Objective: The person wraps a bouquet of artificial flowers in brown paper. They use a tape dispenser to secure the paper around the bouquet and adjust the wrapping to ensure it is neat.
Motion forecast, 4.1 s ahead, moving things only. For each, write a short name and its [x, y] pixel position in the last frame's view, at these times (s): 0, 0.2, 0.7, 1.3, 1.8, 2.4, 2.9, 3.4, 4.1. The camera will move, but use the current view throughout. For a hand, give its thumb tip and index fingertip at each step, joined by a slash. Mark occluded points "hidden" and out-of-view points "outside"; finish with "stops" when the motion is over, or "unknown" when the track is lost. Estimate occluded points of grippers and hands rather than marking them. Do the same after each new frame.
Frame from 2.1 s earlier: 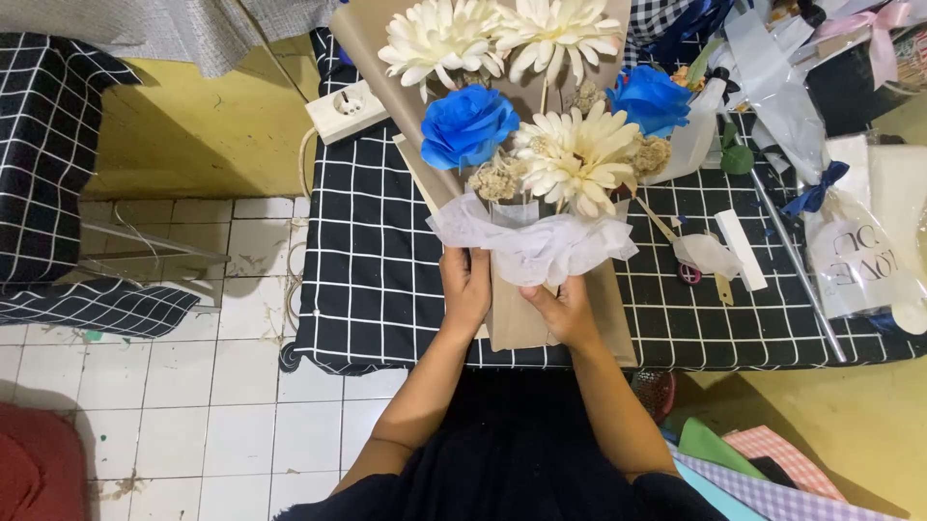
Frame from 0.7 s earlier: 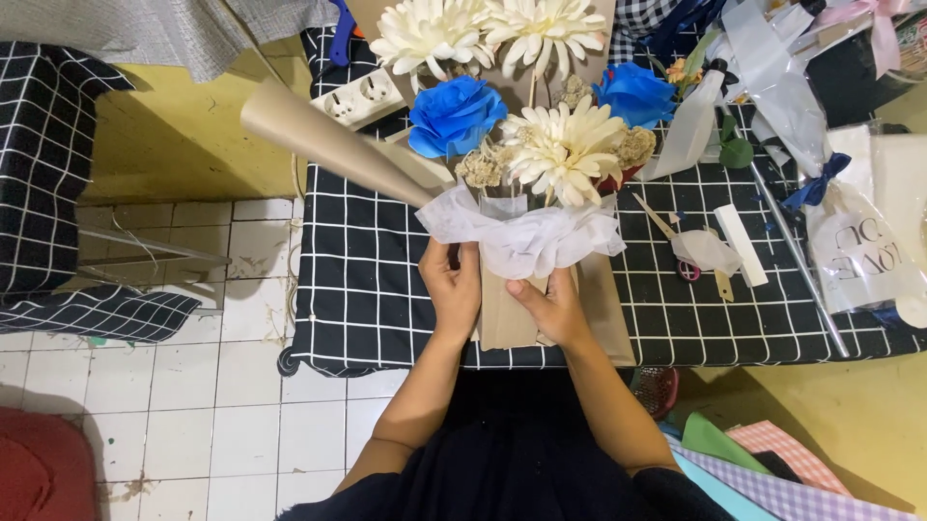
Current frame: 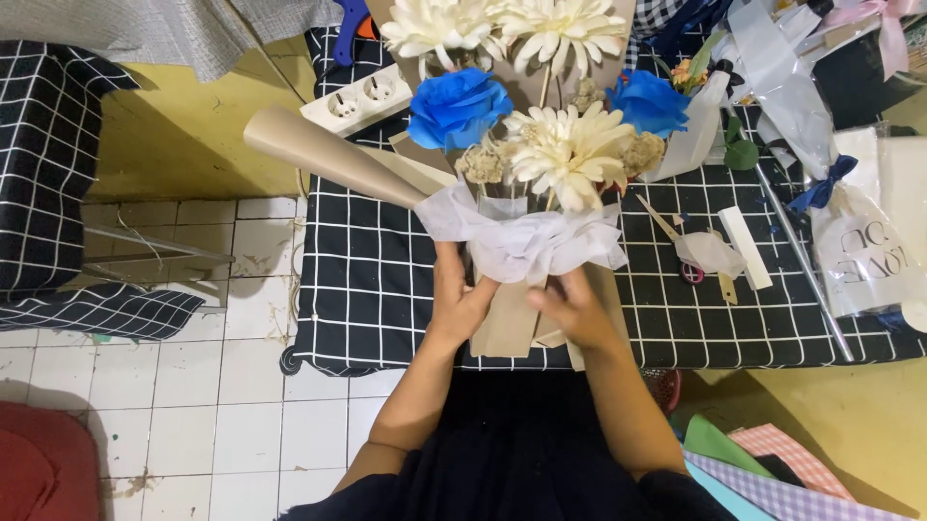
bouquet of white and blue artificial flowers: [524, 181] [544, 205] [594, 264] [569, 228] [530, 123] [541, 184] [518, 247] [529, 224] [500, 241]
rolled brown paper cone: [345, 162] [377, 160] [446, 182] [457, 120] [348, 59] [429, 83] [421, 197] [436, 208] [416, 187]
left hand: [503, 261]/[457, 201] [497, 284]/[461, 224] [521, 344]/[500, 274] [523, 317]/[491, 245] [508, 212]/[455, 167] [488, 235]/[467, 190] [466, 296]/[475, 302] [444, 288]/[450, 326] [457, 276]/[472, 261]
right hand: [524, 299]/[545, 229] [526, 288]/[547, 224] [524, 269]/[540, 220] [565, 275]/[574, 241] [515, 242]/[522, 215] [527, 237]/[553, 193] [511, 303]/[547, 252] [536, 303]/[545, 263] [511, 310]/[532, 260]

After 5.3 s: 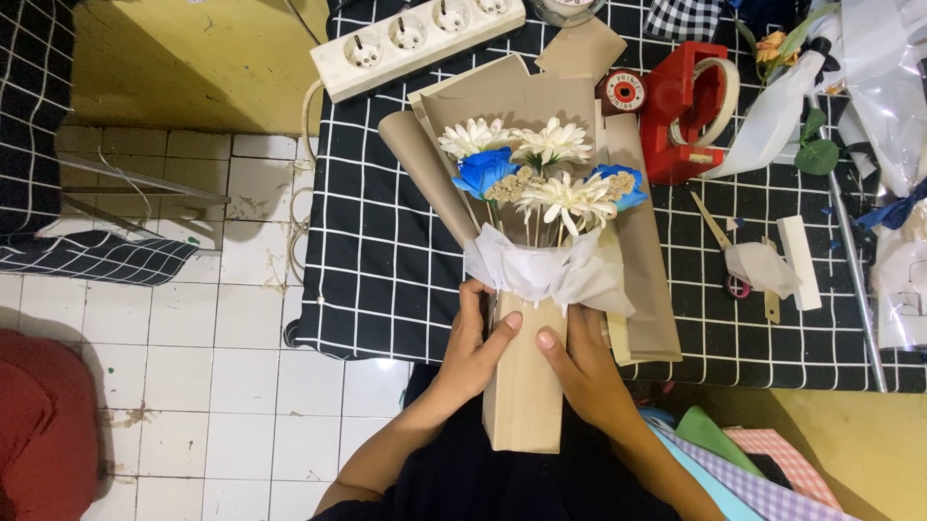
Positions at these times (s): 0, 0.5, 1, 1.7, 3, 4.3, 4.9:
right hand: [543, 331]/[554, 281] [545, 331]/[554, 287] [537, 329]/[557, 275] [691, 145]/[721, 152] [736, 145]/[742, 137] [746, 130]/[768, 164] [729, 169]/[737, 170]

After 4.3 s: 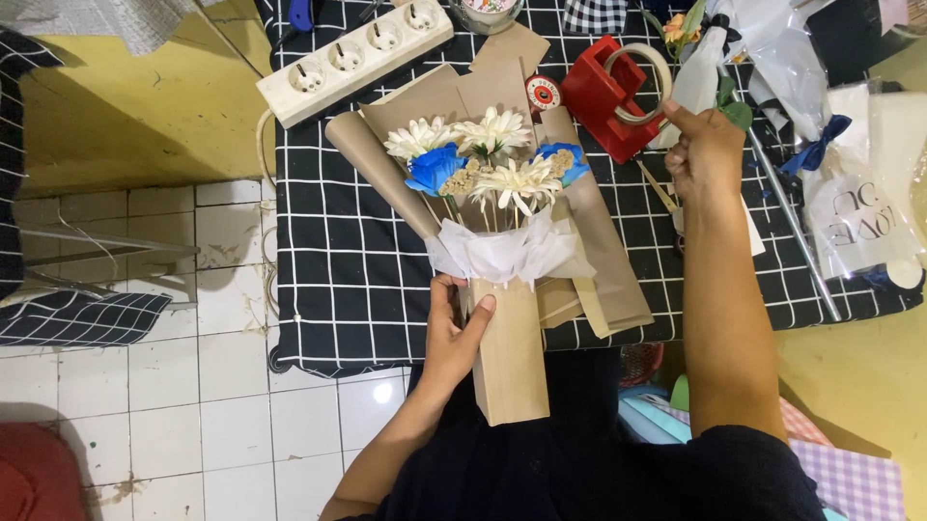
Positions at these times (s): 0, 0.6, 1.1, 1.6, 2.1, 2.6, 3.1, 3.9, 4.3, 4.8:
bouquet of white and blue artificial flowers: [500, 234] [502, 235] [497, 235] [493, 213] [505, 216] [495, 216] [493, 221] [495, 236] [490, 230] [492, 228]
left hand: [484, 294]/[462, 284] [493, 301]/[471, 289] [493, 300]/[469, 287] [496, 303]/[468, 284] [503, 312]/[465, 282] [494, 302]/[458, 280] [492, 303]/[452, 285] [484, 300]/[445, 287] stops
right hand: [667, 102]/[691, 129] [662, 140]/[668, 140] [722, 121]/[720, 118] [467, 292]/[419, 228] [443, 281]/[417, 218] [474, 285]/[452, 200] [474, 297]/[471, 295] [653, 181]/[659, 156] [635, 117]/[666, 103] [648, 116]/[654, 115]

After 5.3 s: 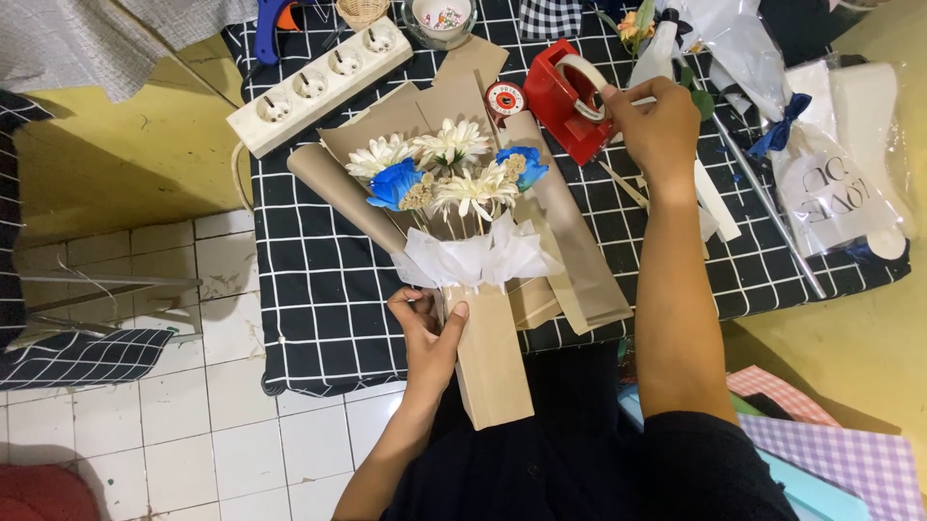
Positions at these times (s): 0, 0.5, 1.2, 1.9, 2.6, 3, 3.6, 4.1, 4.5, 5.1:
bouquet of white and blue artificial flowers: [463, 239] [465, 238] [459, 235] [531, 219] [521, 292] [520, 297] [518, 307] [517, 312] [515, 302] [428, 147]
rolled brown paper cone: [350, 198] [349, 198] [327, 173] [514, 260] [547, 410] [550, 418] [554, 429] [554, 435] [541, 426] [165, 96]
left hand: [459, 308]/[422, 297] [459, 307]/[424, 298] [451, 303]/[409, 289] [444, 249]/[399, 219] [432, 331]/[464, 277] [442, 342]/[462, 306] [444, 379]/[465, 321] [434, 377]/[474, 314] [428, 317]/[444, 263] [375, 243]/[292, 206]
right hand: [606, 87]/[621, 105] [617, 97]/[644, 136] [607, 136]/[613, 135] [746, 106]/[739, 109] [674, 192]/[668, 68] [503, 269]/[429, 196] [482, 277]/[407, 197] [489, 281]/[464, 232] [492, 242]/[457, 217] [743, 94]/[737, 95]

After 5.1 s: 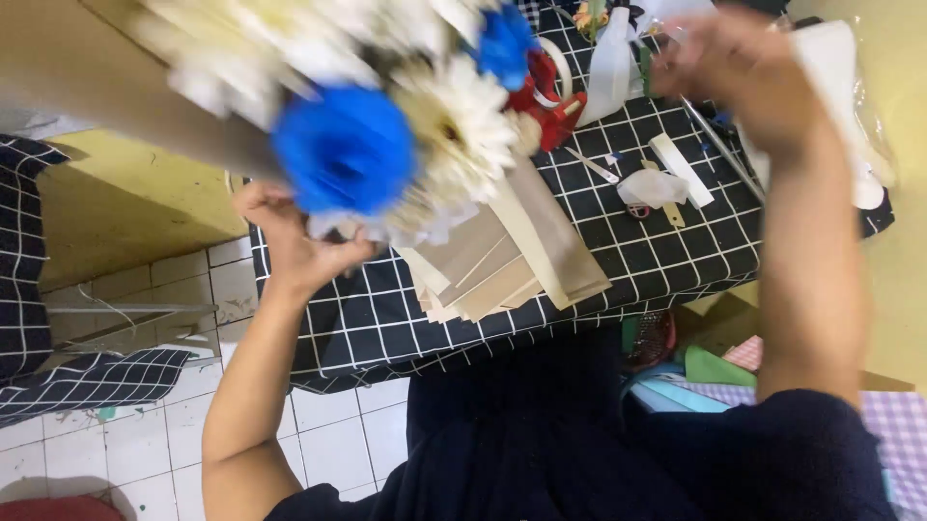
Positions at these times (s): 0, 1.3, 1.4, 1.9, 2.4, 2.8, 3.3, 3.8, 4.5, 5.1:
bouquet of white and blue artificial flowers: [398, 137] [471, 271] [472, 270] [475, 273] [473, 271] [471, 271] [472, 267] [470, 265] [461, 255] [461, 255]
rolled brown paper cone: [159, 109] [357, 242] [357, 242] [360, 250] [359, 249] [358, 251] [359, 246] [357, 245] [349, 221] [345, 230]
rolled brown paper cone: [553, 232] [504, 168] [501, 166] [507, 175] [505, 170] [506, 171] [500, 168] [494, 168] [496, 153] [497, 155]
left hand: [359, 231]/[278, 200] [466, 336]/[438, 308] [467, 335]/[433, 298] [470, 337]/[439, 302] [470, 335]/[441, 305] [472, 337]/[434, 299] [473, 331]/[444, 304] [470, 329]/[447, 307] [463, 320]/[432, 317] [470, 326]/[503, 295]
right hand: [674, 53]/[672, 55] [505, 290]/[541, 226] [507, 293]/[543, 226] [506, 305]/[528, 254] [505, 308]/[503, 274] [519, 305]/[529, 267] [517, 297]/[520, 267] [521, 318]/[534, 289] [514, 309]/[506, 300] [516, 308]/[507, 303]

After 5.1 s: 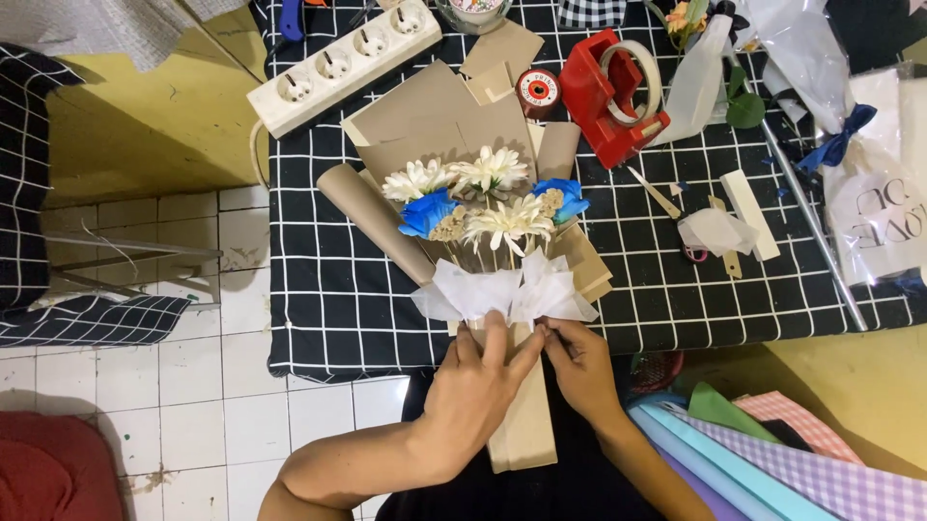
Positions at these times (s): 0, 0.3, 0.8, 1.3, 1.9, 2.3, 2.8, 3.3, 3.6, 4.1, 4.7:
red tape dispenser: [613, 98] [613, 98] [613, 98] [613, 98] [620, 102] [648, 106] [647, 106] [649, 108] [648, 108] [653, 110] [656, 113]
left hand: [494, 350]/[537, 325] [554, 389]/[544, 324] [564, 379]/[509, 335] [561, 373]/[515, 328] [565, 372]/[523, 326] stops
right hand: [542, 331]/[532, 324] [548, 328]/[533, 341] [552, 325]/[533, 315] [615, 306]/[578, 300] [619, 138]/[654, 113] [688, 129]/[701, 112] [701, 125]/[705, 106] [693, 96]/[711, 129] [705, 104]/[724, 140] [703, 146]/[696, 155] [700, 151]/[702, 152]

